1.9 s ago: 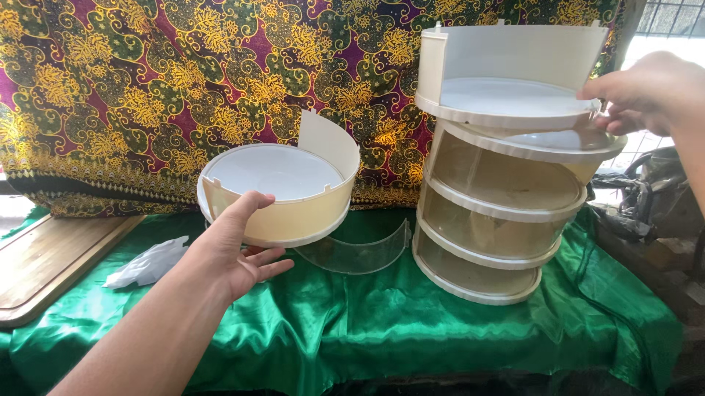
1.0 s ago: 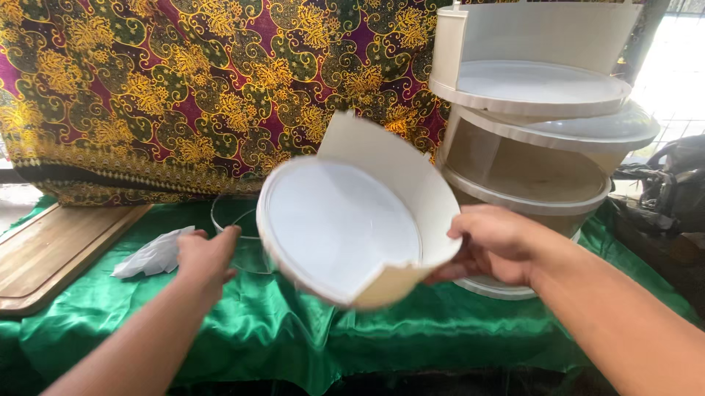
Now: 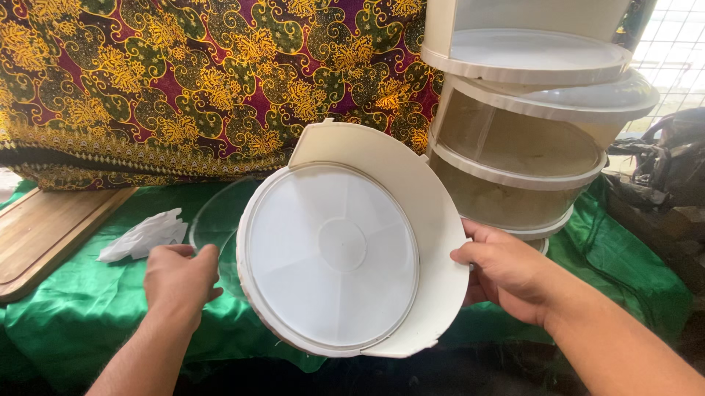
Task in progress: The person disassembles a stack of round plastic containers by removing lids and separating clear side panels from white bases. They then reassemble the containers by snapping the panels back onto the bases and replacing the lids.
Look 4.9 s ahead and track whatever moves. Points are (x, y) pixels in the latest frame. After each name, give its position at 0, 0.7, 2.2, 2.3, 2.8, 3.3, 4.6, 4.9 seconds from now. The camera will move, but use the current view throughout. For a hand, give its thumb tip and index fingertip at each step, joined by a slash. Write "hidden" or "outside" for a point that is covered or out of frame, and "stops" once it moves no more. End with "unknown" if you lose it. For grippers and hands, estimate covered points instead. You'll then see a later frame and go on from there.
round white base: (331, 257) (303, 189) (308, 250) (296, 214) (234, 191) (278, 227) (247, 127) (241, 146)
curved cream side panel: (427, 215) (403, 141) (363, 110) (382, 101) (325, 104) (322, 109) (371, 105) (361, 98)
curved clear side panel: (217, 225) (213, 305) stops
left hand: (210, 253)/(196, 256) (252, 69)/(282, 105) (267, 143)/(267, 146) (200, 121)/(216, 133) (172, 127)/(176, 134) (151, 172)/(190, 175) (294, 232)/(300, 208) (313, 244)/(318, 231)
right hand: (449, 249)/(427, 230) (452, 183)/(450, 162) (344, 122)/(309, 98) (378, 96)/(339, 86) (391, 83)/(370, 94) (411, 186)/(409, 186) (350, 227)/(327, 244) (343, 238)/(322, 249)

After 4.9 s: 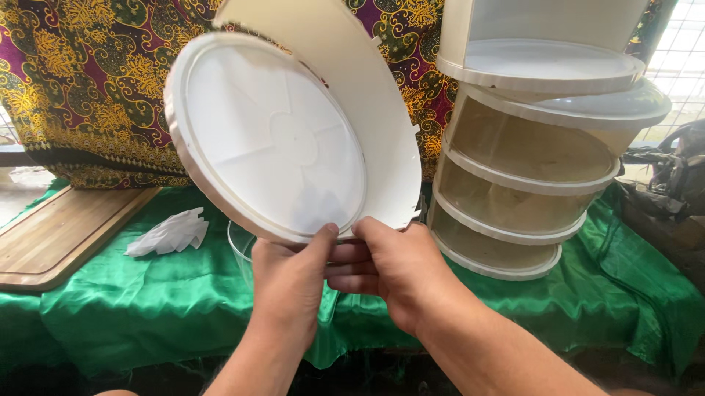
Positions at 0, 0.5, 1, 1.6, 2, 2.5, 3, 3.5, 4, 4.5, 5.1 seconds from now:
round white base: (268, 140) (281, 159) (293, 157) (295, 170) (307, 169) (281, 153) (304, 202) (377, 202) (401, 194) (402, 189) (411, 180)
curved cream side panel: (372, 99) (374, 113) (383, 119) (385, 124) (402, 123) (393, 113) (354, 135) (343, 146) (350, 155) (348, 177) (350, 180)
left hand: (328, 227)/(332, 217) (340, 241)/(339, 237) (345, 245)/(345, 237) (346, 250)/(349, 251) (350, 258)/(350, 253) (331, 242)/(334, 242) (330, 216)/(349, 203) (255, 109)/(292, 167) (369, 174)/(374, 152) (350, 110)/(352, 109) (368, 143)/(372, 138)
right hand: (355, 222)/(336, 234) (355, 243)/(342, 244) (360, 243)/(350, 247) (365, 250)/(351, 248) (365, 262)/(357, 257) (352, 255)/(334, 259) (423, 145)/(373, 143) (396, 140)/(364, 146) (416, 107)/(400, 114) (410, 117)/(381, 136) (424, 107)/(396, 128)

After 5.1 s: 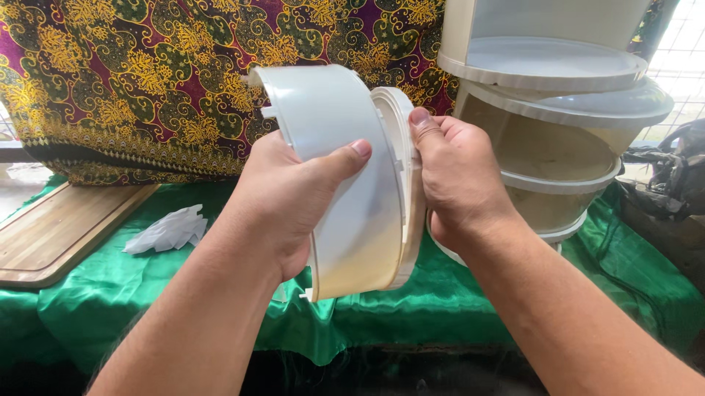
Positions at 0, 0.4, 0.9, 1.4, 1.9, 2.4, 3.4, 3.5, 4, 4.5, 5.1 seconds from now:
round white base: (408, 181) (414, 209) (405, 204) (413, 210) (413, 203) (417, 195) (417, 201) (417, 203) (409, 199) (382, 217) (387, 239)
curved cream side panel: (347, 181) (358, 201) (353, 204) (358, 211) (355, 205) (357, 198) (359, 197) (354, 187) (323, 197) (235, 136) (220, 201)
left hand: (364, 145)/(368, 140) (385, 214)/(382, 204) (357, 139)/(368, 137) (359, 147)/(381, 156) (349, 145)/(375, 143) (349, 143)/(375, 139) (352, 147)/(382, 148) (349, 139)/(377, 142) (321, 103)/(338, 111) (251, 150)/(255, 135) (260, 177)/(256, 173)
right hand: (421, 109)/(393, 130) (416, 109)/(393, 131) (405, 132)/(383, 150) (411, 132)/(389, 146) (411, 120)/(393, 132) (418, 122)/(405, 128) (419, 94)/(384, 120) (421, 90)/(380, 117) (448, 107)/(411, 130) (471, 180)/(436, 177) (463, 232)/(442, 221)

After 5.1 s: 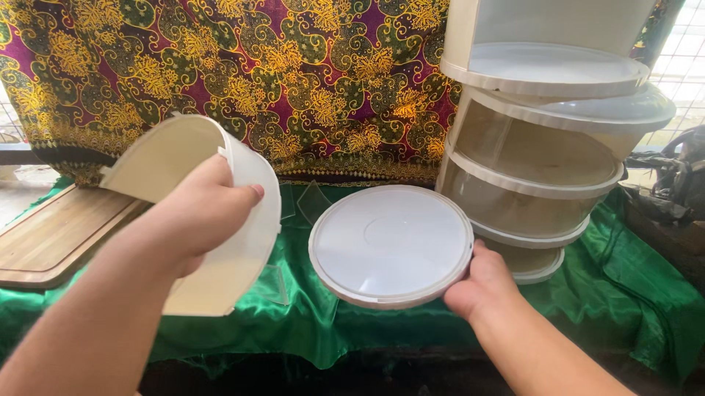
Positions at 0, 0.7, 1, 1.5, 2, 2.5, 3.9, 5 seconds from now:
round white base: (391, 245) (379, 226) (336, 223) (371, 253) (399, 244) (399, 263) (396, 275) (382, 305)
curved cream side panel: (226, 209) (365, 116) (407, 165) (378, 192) (237, 174) (216, 203) (246, 223) (234, 273)
left hand: (265, 186)/(261, 181) (378, 194)/(378, 153) (424, 211)/(400, 199) (363, 212)/(354, 181) (276, 197)/(258, 186) (287, 186)/(282, 205) (227, 227)/(215, 240) (302, 184)/(293, 167)
right hand: (468, 239)/(446, 228) (444, 196)/(413, 184) (435, 205)/(406, 195) (430, 195)/(406, 189) (484, 215)/(457, 209) (485, 228)/(458, 225) (481, 241)/(453, 239) (461, 273)/(429, 277)

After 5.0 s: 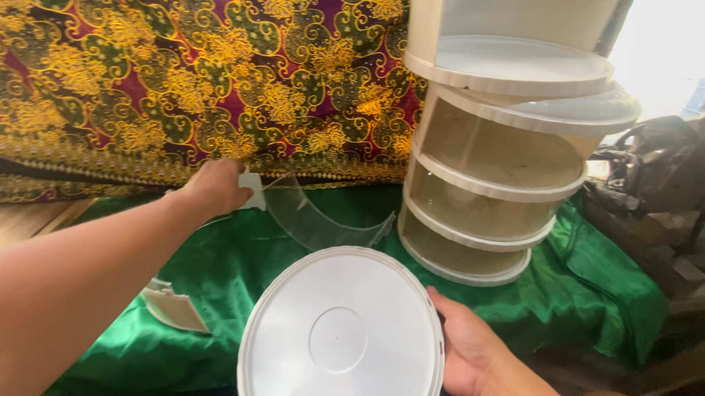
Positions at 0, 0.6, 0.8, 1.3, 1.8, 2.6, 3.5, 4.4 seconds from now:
round white base: (342, 330) (347, 325) (347, 329) (333, 336) (329, 286) (285, 265) (273, 270) (270, 279)
curved cream side panel: (171, 303) (171, 303) (171, 303) (171, 303) (163, 238) (71, 190) (32, 242) outside
curved clear side panel: (167, 264) (167, 264) (167, 264) (167, 264) (166, 254) (66, 210) (30, 255) outside
curved clear side panel: (322, 225) (320, 230) (250, 207) (168, 247) (170, 247) (72, 203) (36, 249) outside
left hand: (251, 192)/(241, 173) (267, 199)/(266, 203) (209, 207)/(196, 210) (203, 269)/(155, 270) (158, 249)/(141, 250) (32, 209)/(27, 212) (7, 249)/outside (357, 142)/(334, 106)
right hand: (425, 288)/(392, 294) (428, 289)/(393, 298) (429, 286)/(398, 291) (414, 276)/(386, 282) (412, 252)/(388, 248) (347, 247)/(344, 251) (335, 254)/(334, 259) (459, 159)/(438, 159)

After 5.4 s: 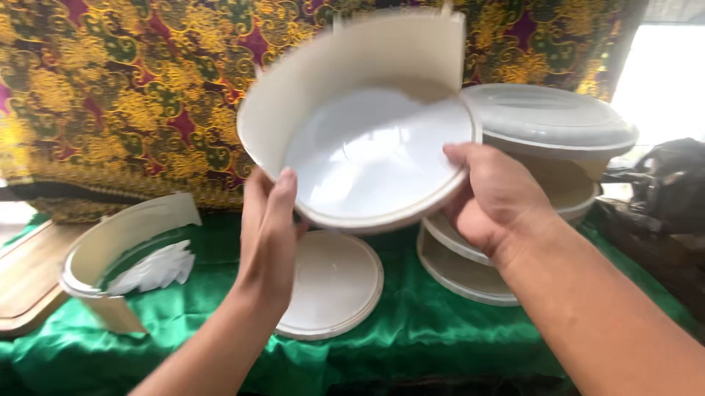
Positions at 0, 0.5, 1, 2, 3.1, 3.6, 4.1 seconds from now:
round white base: (380, 160) (359, 306) (351, 307) (362, 209) (363, 202) (394, 165) (344, 219)
curved cream side panel: (336, 66) (237, 281) (226, 298) (309, 120) (285, 153) (290, 134) (264, 126)
left hand: (281, 187)/(280, 176) (299, 198)/(284, 157) (311, 190)/(303, 185) (327, 152)/(274, 130) (319, 146)/(340, 135) (313, 116)/(344, 114) (348, 214)/(319, 185)
right hand: (446, 138)/(432, 135) (394, 224)/(381, 233) (383, 227)/(368, 222) (380, 156)/(375, 166) (356, 181)/(341, 167) (397, 151)/(383, 154) (411, 177)/(389, 167)

